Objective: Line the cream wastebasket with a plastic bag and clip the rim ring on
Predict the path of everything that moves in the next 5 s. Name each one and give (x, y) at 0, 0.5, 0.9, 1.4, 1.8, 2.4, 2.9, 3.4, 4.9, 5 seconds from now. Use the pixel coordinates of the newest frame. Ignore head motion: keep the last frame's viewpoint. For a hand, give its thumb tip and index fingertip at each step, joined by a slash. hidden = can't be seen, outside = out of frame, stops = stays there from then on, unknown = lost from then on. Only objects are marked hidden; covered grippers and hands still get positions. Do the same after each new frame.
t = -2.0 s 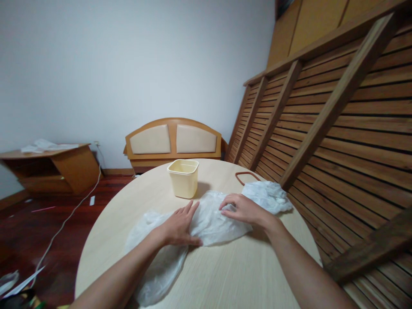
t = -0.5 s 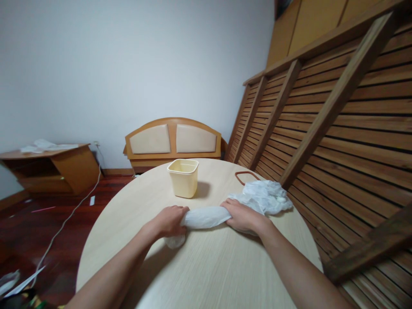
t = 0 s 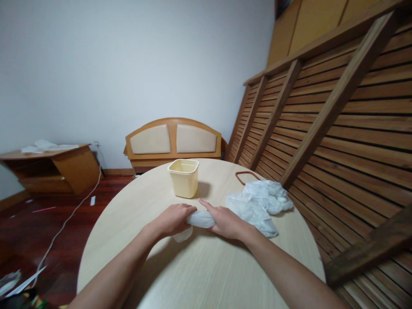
cream wastebasket: (184, 179) (184, 179) (184, 179) (184, 179) (182, 179) (199, 185) (206, 189) (205, 187) (204, 192) (204, 192)
white plastic bag: (216, 218) (220, 212) (222, 207) (227, 190) (232, 183) (233, 196) (238, 207) (236, 213) (232, 217) (231, 218)
left hand: (186, 224)/(194, 219) (181, 220)/(190, 218) (183, 212)/(192, 206) (180, 183)/(183, 170) (180, 182)/(183, 179) (197, 202)/(203, 202) (205, 212)/(209, 212) (199, 205)/(206, 204) (200, 210)/(206, 211) (199, 208)/(205, 209)
right hand: (210, 228)/(198, 201) (219, 220)/(207, 203) (216, 209)/(211, 201) (223, 192)/(222, 180) (229, 184)/(229, 178) (223, 195)/(218, 186) (211, 205)/(208, 188) (231, 193)/(225, 184) (225, 193)/(224, 189) (226, 192)/(226, 192)

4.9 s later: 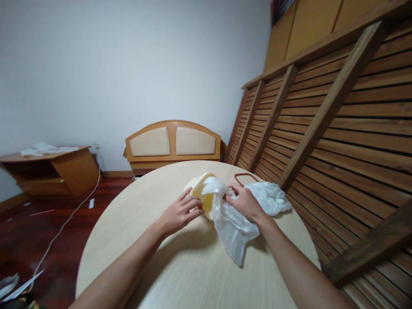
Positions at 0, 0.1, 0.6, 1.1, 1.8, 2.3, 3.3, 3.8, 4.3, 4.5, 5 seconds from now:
cream wastebasket: (202, 193) (203, 193) (206, 190) (208, 190) (203, 199) (203, 200) (201, 203) (208, 212) (205, 206) stops
white plastic bag: (230, 219) (230, 220) (224, 218) (227, 212) (217, 220) (214, 218) (211, 222) (218, 233) (213, 229) (212, 227) (213, 225)
left hand: (198, 211)/(204, 212) (197, 210)/(203, 210) (192, 205)/(201, 203) (222, 241)/(222, 238) (189, 196)/(191, 197) (186, 193)/(187, 189) (187, 196)/(190, 195) (196, 207)/(201, 207) (186, 194)/(188, 193) (185, 193)/(187, 191) (187, 194)/(188, 195)
right hand: (224, 195)/(223, 191) (224, 194)/(225, 193) (224, 192)/(224, 189) (224, 192)/(223, 188) (222, 198)/(219, 196) (219, 197)/(217, 186) (235, 182)/(233, 186) (222, 187)/(221, 190) (230, 188)/(220, 185) (219, 201)/(213, 186) (218, 196)/(210, 188)

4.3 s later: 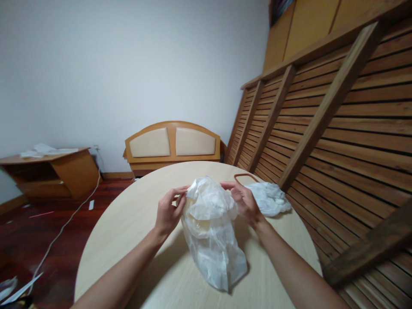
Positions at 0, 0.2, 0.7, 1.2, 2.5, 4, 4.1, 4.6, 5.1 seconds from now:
white plastic bag: (212, 230) (211, 228) (212, 226) (209, 222) (207, 225) (204, 230) (203, 229) (204, 226) (201, 222)
left hand: (186, 195)/(187, 194) (185, 194)/(186, 192) (187, 195)/(188, 196) (182, 189)/(181, 192) (190, 199)/(192, 196) (191, 198)/(193, 195) (189, 197)/(191, 194) (188, 195)/(190, 192) (174, 185)/(177, 188)
right hand: (230, 189)/(220, 186) (218, 201)/(213, 187) (217, 197)/(210, 188) (218, 196)/(210, 191) (219, 196)/(214, 194) (213, 209)/(207, 186) (214, 207)/(210, 185) (217, 199)/(213, 194) (220, 196)/(217, 191)

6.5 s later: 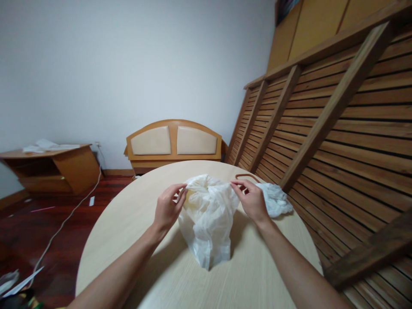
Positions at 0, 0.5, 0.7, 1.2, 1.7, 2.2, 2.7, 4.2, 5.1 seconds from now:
cream wastebasket: (202, 204) (199, 200) (199, 199) (197, 198) (195, 196) (198, 198) (202, 198) (204, 202) (207, 204)
white plastic bag: (207, 216) (205, 213) (205, 209) (201, 203) (200, 199) (200, 200) (205, 200) (205, 202) (207, 208)
left hand: (186, 191)/(188, 187) (182, 188)/(182, 185) (180, 186)/(179, 184) (180, 186)/(178, 184) (178, 186)/(179, 182) (183, 188)/(185, 184) (190, 192)/(189, 184) (180, 190)/(182, 182) (196, 209)/(196, 202)
right hand: (233, 183)/(230, 183) (211, 208)/(204, 196) (223, 200)/(213, 196) (213, 207)/(211, 200) (209, 209)/(207, 210) (206, 211)/(206, 204) (209, 210)/(208, 210) (213, 207)/(209, 206) (217, 206)/(213, 206)

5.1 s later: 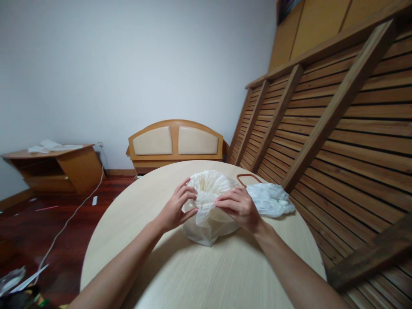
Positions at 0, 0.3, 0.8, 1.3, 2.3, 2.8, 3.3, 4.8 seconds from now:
left hand: (197, 208)/(197, 201) (198, 205)/(199, 198) (199, 205)/(203, 196) (194, 199)/(196, 193) (199, 204)/(204, 199) (208, 225)/(216, 224) (199, 203)/(201, 194) (199, 203)/(203, 200)
right hand: (218, 205)/(214, 206) (221, 203)/(218, 204) (213, 206)/(211, 201) (214, 206)/(214, 203) (219, 199)/(215, 188) (229, 187)/(229, 179) (226, 193)/(220, 186) (226, 192)/(220, 188)

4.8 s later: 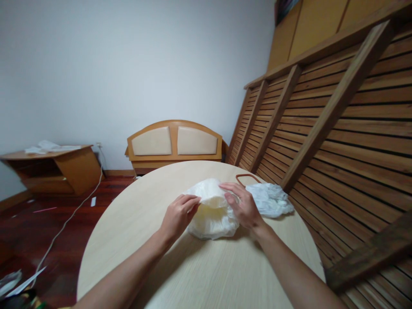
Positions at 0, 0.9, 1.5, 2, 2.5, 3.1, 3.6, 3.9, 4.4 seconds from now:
cream wastebasket: (209, 209) (208, 209) (205, 204) (204, 207) (199, 207) (202, 207) (207, 208) (208, 207) (201, 204)
white plastic bag: (211, 209) (210, 209) (206, 206) (204, 210) (199, 211) (202, 211) (207, 209) (207, 209) (201, 206)
left hand: (198, 204)/(202, 201) (199, 203)/(202, 199) (189, 194)/(189, 186) (192, 197)/(194, 190) (186, 192)/(189, 188) (192, 196)/(193, 189) (197, 200)/(198, 194) (198, 200)/(198, 194) (187, 191)/(186, 187)
right hand: (225, 192)/(218, 189) (217, 200)/(212, 191) (222, 196)/(216, 182) (220, 201)/(212, 184) (211, 215)/(204, 198) (194, 232)/(194, 208) (191, 231)/(200, 214) (189, 230)/(197, 218) (194, 230)/(193, 210)

